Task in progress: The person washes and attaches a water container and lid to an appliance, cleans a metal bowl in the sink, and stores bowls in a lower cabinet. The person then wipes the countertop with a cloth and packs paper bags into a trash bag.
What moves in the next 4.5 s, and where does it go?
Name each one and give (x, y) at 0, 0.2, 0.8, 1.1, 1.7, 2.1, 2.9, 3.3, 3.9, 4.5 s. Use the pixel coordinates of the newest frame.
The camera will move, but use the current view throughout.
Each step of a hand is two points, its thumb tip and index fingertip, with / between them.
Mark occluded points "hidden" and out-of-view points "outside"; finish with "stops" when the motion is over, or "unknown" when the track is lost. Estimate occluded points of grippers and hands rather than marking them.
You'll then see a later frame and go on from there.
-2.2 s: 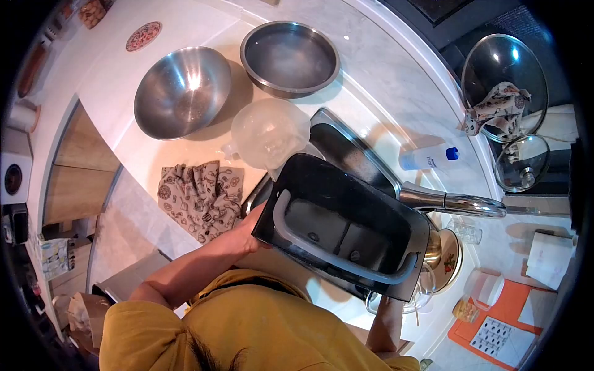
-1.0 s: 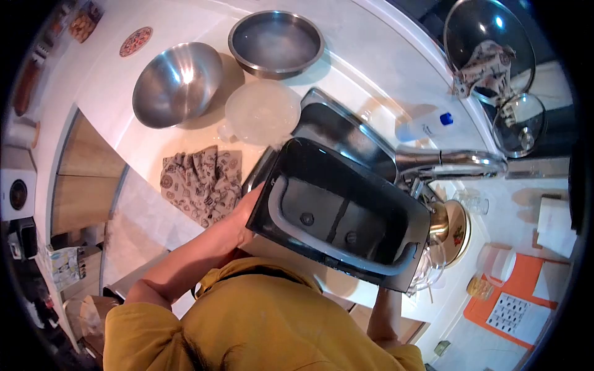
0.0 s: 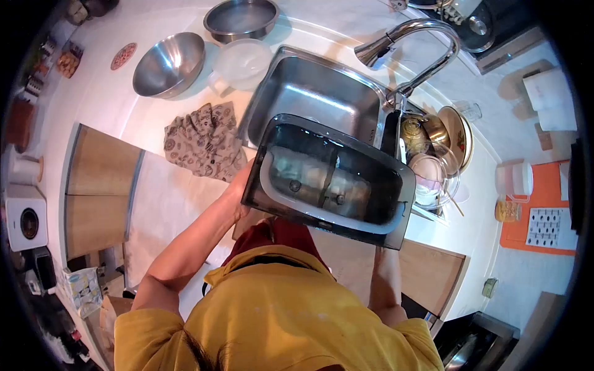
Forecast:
dark translucent water tank with gray handle: (329, 182) (330, 180) (334, 189) (331, 197) (332, 199) (333, 205) (337, 200) (348, 191) (327, 257) outside
left hand: (266, 152)/(280, 157) (263, 156)/(276, 158) (240, 163)/(270, 144) (258, 169)/(264, 140) (259, 172)/(269, 140) (259, 172)/(270, 141) (268, 181)/(255, 121) (278, 174)/(285, 160) (256, 272)/(253, 272) outside
right hand: (400, 199)/(393, 186) (399, 199)/(393, 186) (420, 198)/(404, 179) (412, 210)/(409, 186) (409, 212)/(411, 191) (395, 234)/(395, 219) (396, 210)/(406, 204) (396, 209)/(407, 207) (406, 224)/(416, 223) outside

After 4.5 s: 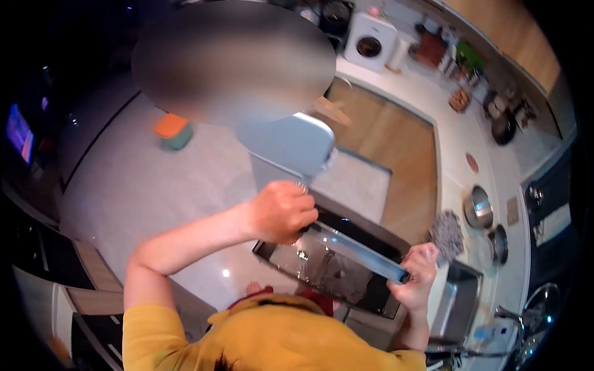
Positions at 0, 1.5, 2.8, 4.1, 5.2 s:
dark translucent water tank with gray handle: (336, 258) (181, 32) hidden outside outside
left hand: (294, 227)/(296, 220) (179, 29)/(179, 24) unknown
right hand: (397, 275)/(405, 272) (196, 30)/(197, 25) unknown

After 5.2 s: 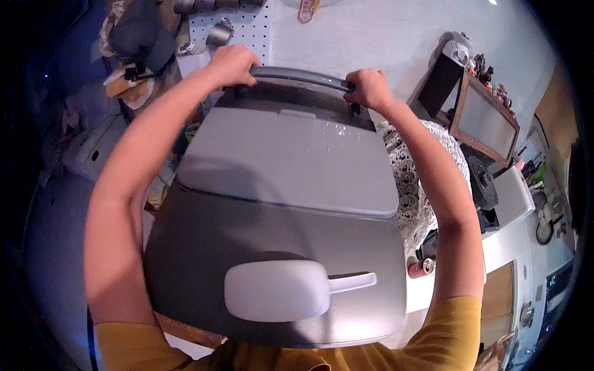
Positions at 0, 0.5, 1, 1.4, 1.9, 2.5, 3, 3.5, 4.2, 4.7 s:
gray tank lid with instruction label: (290, 162) (290, 162) (290, 162) (290, 162) (300, 153) (299, 142) (346, 133) hidden hidden hidden
left hand: (252, 81)/(254, 67) (244, 86)/(243, 76) (214, 114)/(216, 102) (174, 154)/(186, 130) (190, 146)/(204, 123) (192, 136)/(212, 105) (173, 121)/(216, 79) unknown
right hand: (351, 99)/(352, 91) (352, 113)/(355, 103) (392, 138)/(394, 134) (400, 178)/(394, 156) (396, 154)/(392, 139) (385, 148)/(389, 129) (442, 146)/(456, 127) unknown

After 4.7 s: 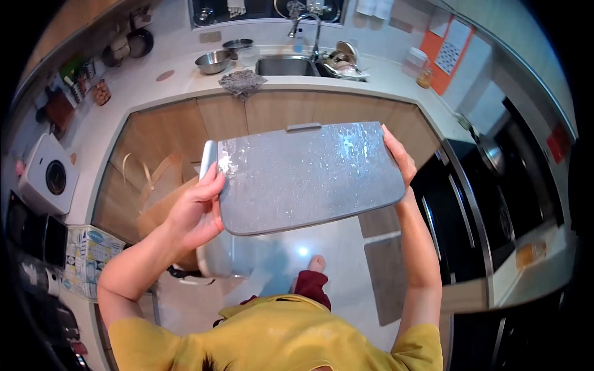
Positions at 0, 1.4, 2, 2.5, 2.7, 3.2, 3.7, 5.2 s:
gray tank lid with instruction label: (309, 178) (288, 53) (292, 58) (285, 63) (287, 55) (285, 54) (291, 57) (288, 48)
left hand: (221, 176)/(234, 157) (280, 48)/(278, 50) (286, 53)/(285, 55) (281, 51)/(279, 52) (282, 51)/(280, 52) (281, 51)/(279, 51) (285, 52)/(284, 54) (281, 41)/(281, 43)
right hand: (373, 154)/(383, 137) (322, 52)/(325, 55) (315, 54)/(318, 55) (295, 68)/(295, 68) (289, 63)/(292, 64) (290, 64)/(293, 66) (287, 58)/(290, 59) (317, 52)/(322, 55)

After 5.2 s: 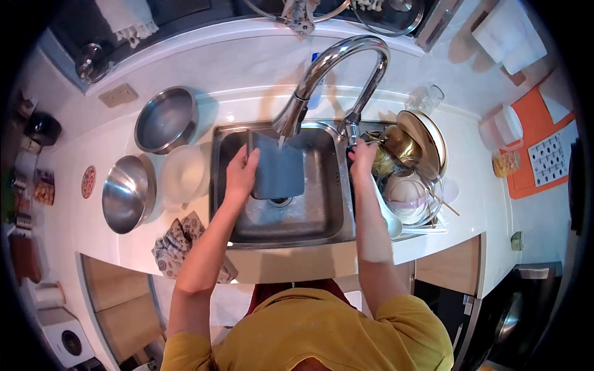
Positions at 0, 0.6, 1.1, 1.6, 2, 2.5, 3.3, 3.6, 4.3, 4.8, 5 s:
gray tank lid with instruction label: (278, 169) (271, 223) (275, 216) (287, 241) (285, 203) (283, 230) (279, 290) outside hidden hidden hidden
left hand: (255, 151)/(257, 146) (221, 208)/(230, 207) (193, 245)/(201, 206) (237, 237)/(241, 226) (224, 219)/(228, 207) (231, 234)/(241, 224) (206, 320)/(213, 319) outside unknown
right hand: (356, 139)/(367, 140) (328, 216)/(311, 203) (367, 214)/(350, 201) (344, 224)/(331, 217) (350, 216)/(343, 209) (335, 228)/(331, 226) (344, 239)/(332, 224) (294, 368)/(277, 362) unknown

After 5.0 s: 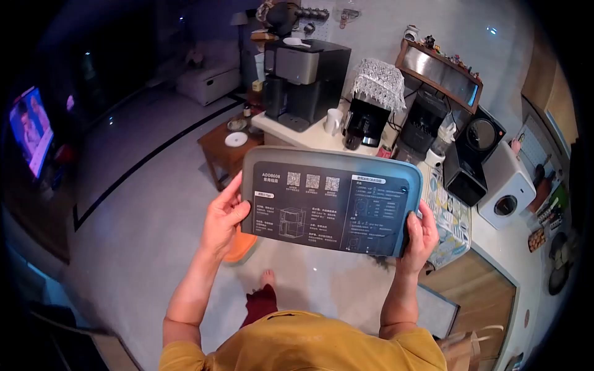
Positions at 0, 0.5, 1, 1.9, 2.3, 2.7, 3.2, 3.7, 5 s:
gray tank lid with instruction label: (329, 202) (328, 32) (325, 23) (328, 39) (328, 38) (328, 40) (328, 41) (329, 46) hidden
left hand: (252, 205)/(246, 174) (294, 23)/(295, 12) (302, 20)/(300, 16) (310, 34)/(311, 33) (310, 33)/(312, 34) (310, 35)/(312, 36) (310, 36)/(311, 37) (310, 39)/(311, 40) (269, 60)/(276, 58)
right hand: (413, 217)/(415, 198) (372, 43)/(378, 41) (347, 27)/(353, 27) (350, 43)/(354, 44) (350, 42)/(353, 44) (350, 42)/(353, 44) (348, 43)/(351, 46) (349, 48)/(352, 49) (355, 87)/(350, 86)

